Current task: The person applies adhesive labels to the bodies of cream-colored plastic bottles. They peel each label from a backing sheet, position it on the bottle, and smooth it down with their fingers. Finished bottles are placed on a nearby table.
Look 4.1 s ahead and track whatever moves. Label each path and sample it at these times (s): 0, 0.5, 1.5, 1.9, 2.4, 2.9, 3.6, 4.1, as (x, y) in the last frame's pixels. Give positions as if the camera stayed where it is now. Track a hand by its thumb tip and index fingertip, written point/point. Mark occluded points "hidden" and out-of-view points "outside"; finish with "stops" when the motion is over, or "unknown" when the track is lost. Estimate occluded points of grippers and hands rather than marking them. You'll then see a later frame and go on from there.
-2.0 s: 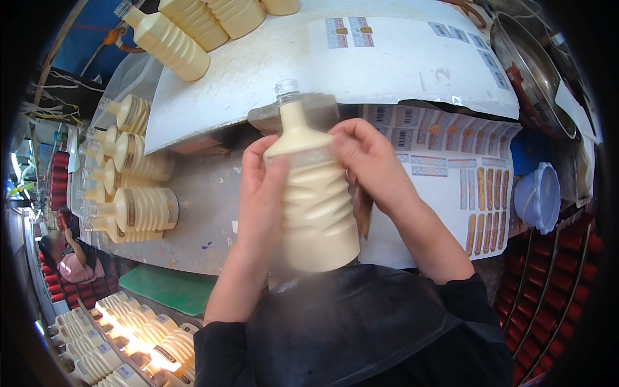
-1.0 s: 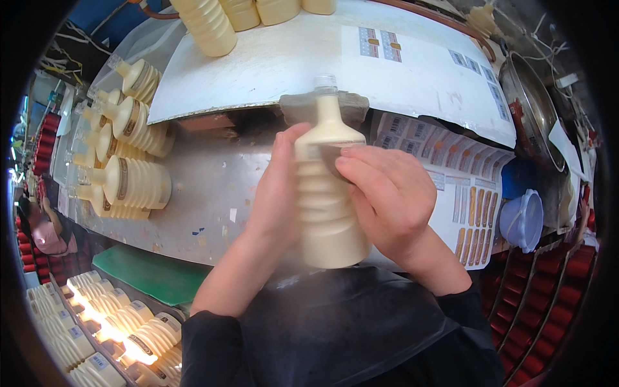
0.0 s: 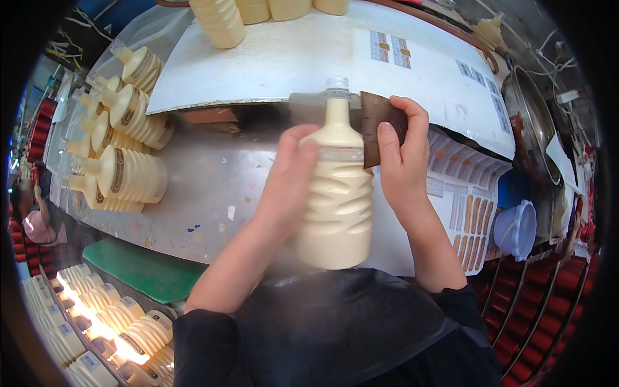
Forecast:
brown scraper card: (380, 128) (386, 195) (372, 206) (377, 201) (388, 177) (337, 183) (319, 163) (367, 156)
left hand: (310, 138)/(316, 132) (317, 140)/(310, 125) (335, 148)/(312, 129) (295, 127)/(307, 126) (289, 135)/(313, 132) (283, 133)/(325, 126) (278, 141)/(319, 127) (338, 207)/(314, 145)
right hand: (383, 124)/(393, 99) (379, 140)/(363, 140) (346, 149)/(342, 138) (359, 138)/(340, 134) (394, 124)/(365, 129) (358, 196)/(355, 186) (338, 205)/(320, 182) (373, 148)/(378, 126)

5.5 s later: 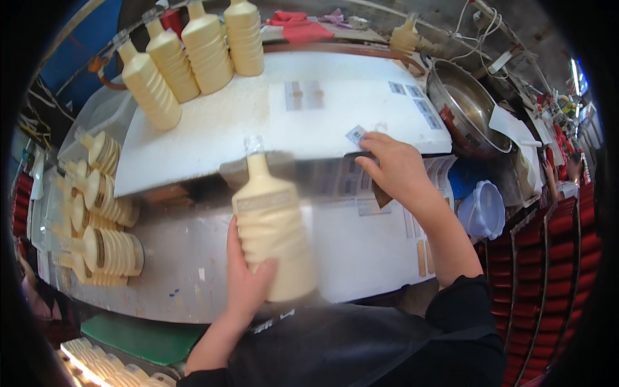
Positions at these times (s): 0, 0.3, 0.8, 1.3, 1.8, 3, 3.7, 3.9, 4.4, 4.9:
brown scraper card: (379, 189) (375, 195) (354, 249) (328, 302) (327, 303) (299, 263) (310, 260) (299, 269) (268, 293) (297, 275)
barcode label: (357, 135) (362, 154) (281, 286) (286, 278) (284, 277) (283, 277) (289, 275) (286, 274) (286, 272) (282, 269)
left hand: (271, 260)/(234, 217) (273, 267)/(237, 226) (277, 266)/(244, 230) (279, 278)/(243, 240) (278, 279)/(243, 241) (282, 273)/(245, 239) (274, 263)/(245, 237) (271, 263)/(245, 237) (236, 258)/(247, 242) (283, 276)/(243, 241)
right hand: (367, 158)/(365, 142) (367, 162)/(367, 151) (313, 282)/(300, 277) (298, 270)/(321, 269) (296, 270)/(322, 267) (308, 256)/(302, 245) (318, 258)/(319, 240) (315, 275)/(311, 273) (287, 317)/(272, 309) (302, 271)/(305, 255)

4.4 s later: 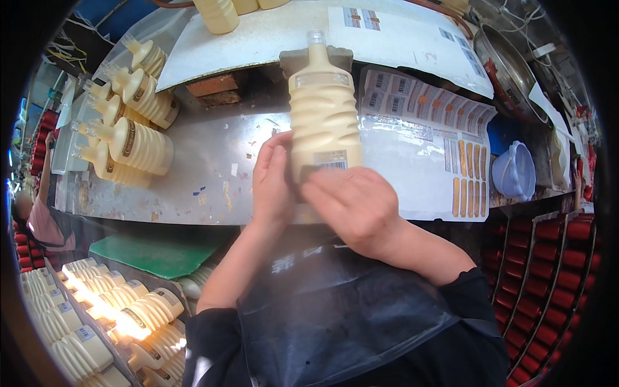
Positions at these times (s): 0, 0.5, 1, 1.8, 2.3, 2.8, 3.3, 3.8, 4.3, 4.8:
cream ribbed bottle: (324, 113) (324, 115) (315, 118) (311, 116) (316, 111) (327, 112) (322, 96) (322, 96) (321, 97) (327, 101)
brown scraper card: (311, 174) (343, 163) (351, 167) (364, 173) (410, 219) (437, 249) (421, 214) (381, 128) (370, 128) (372, 132)
barcode label: (331, 162) (323, 164) (316, 165) hidden hidden hidden hidden hidden hidden hidden
gold strip label: (457, 196) (457, 196) (457, 196) (457, 196) (455, 196) (447, 205) (377, 141) (325, 81) (318, 84) (323, 87)
left hand: (278, 146)/(292, 134) (323, 175)/(287, 135) (314, 179)/(278, 141) (308, 175)/(277, 140) (311, 168)/(291, 136) (340, 179)/(307, 130) (365, 152)/(371, 140) (304, 80)/(301, 83) (295, 71)/(285, 69) (310, 77)/(294, 71)
right hand: (326, 208)/(312, 193) (348, 162)/(356, 141) (338, 198)/(333, 190) (370, 178)/(366, 165) (449, 223)/(454, 206) (438, 214)/(438, 213) (399, 161)/(378, 144) (349, 81)/(350, 86) (341, 82)/(346, 88) (347, 80)/(345, 76)

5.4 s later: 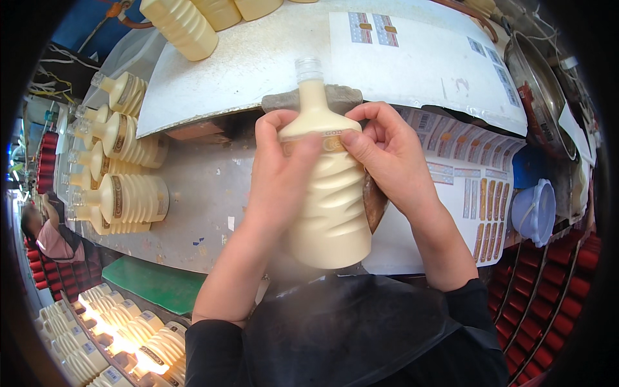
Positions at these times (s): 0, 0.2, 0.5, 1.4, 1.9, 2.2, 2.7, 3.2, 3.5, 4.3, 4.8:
brown scraper card: (375, 201) (386, 192) (377, 198) (384, 168) (376, 149) (341, 134) (373, 193) stops
gold strip label: (321, 143) (324, 143) (327, 143) (321, 144) (321, 144) (318, 145) (316, 145) (310, 147) stops
left hand: (315, 135)/(293, 118) (314, 134)/(292, 117) (313, 134)/(293, 118) (314, 134)/(295, 118) (315, 133)/(295, 118) (280, 127)/(298, 119) (298, 130)/(301, 120) (283, 124)/(299, 116) (281, 127)/(299, 119) (275, 134)/(282, 123) (289, 138)/(294, 122)
right hand: (342, 135)/(347, 123) (353, 126)/(347, 121) (349, 126)/(345, 120) (386, 106)/(369, 105) (381, 139)/(384, 110) (366, 164)/(356, 143) (349, 126)/(339, 121) (351, 127)/(340, 120) (346, 126)/(344, 122) (342, 132)/(351, 122) (345, 131)/(354, 122)

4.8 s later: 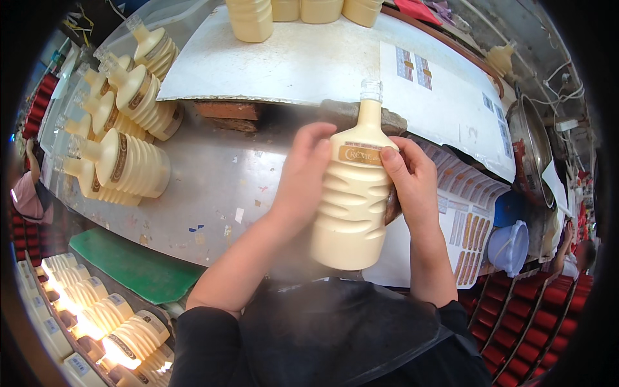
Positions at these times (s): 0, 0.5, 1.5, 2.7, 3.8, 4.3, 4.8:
brown scraper card: (393, 206) (405, 205) (399, 162) (349, 163) (394, 133) (398, 137) (390, 133)
left hand: (330, 143)/(331, 130) (366, 178)/(336, 135) (321, 130)/(350, 134) (308, 122)/(347, 128) (354, 148)/(338, 132) (322, 135)/(335, 132) (369, 193)/(338, 138)
right hand: (381, 149)/(383, 143) (391, 153)/(388, 143) (406, 175)/(410, 164) (372, 176)/(368, 151) (398, 120)/(407, 110) (403, 125)/(409, 118) (400, 115)/(405, 103)

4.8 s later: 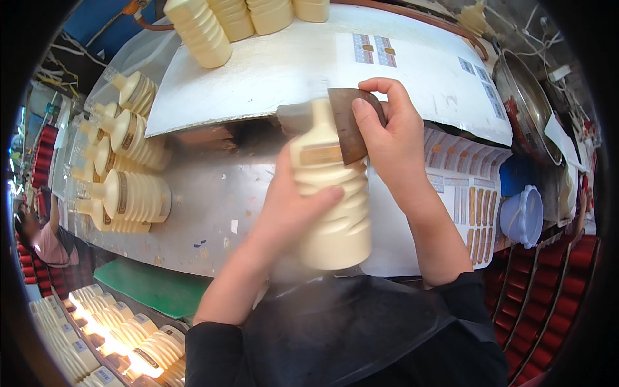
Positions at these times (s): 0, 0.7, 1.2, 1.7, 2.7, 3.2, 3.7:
brown scraper card: (351, 123) (375, 123) (340, 124) (453, 98) (411, 201) (385, 270) (382, 272)
gold strip label: (324, 155) (335, 152) (315, 153) (315, 154) (327, 145) (327, 141) (328, 140)
label with gold emblem: (386, 51) (386, 51) (386, 51) (386, 51) (385, 156) (335, 246) (335, 239)
left hand: (340, 187)/(307, 138) (341, 184)/(309, 139) (332, 205)/(284, 144) (317, 217)/(279, 162) (324, 237)/(289, 185) (318, 235)/(292, 188) (317, 233)/(293, 191)
right hand: (357, 102)/(361, 89) (376, 109)/(382, 99) (358, 112)/(363, 97) (456, 72)/(454, 67) (400, 152)/(393, 146) (380, 245)/(361, 248) (359, 232)/(362, 205)

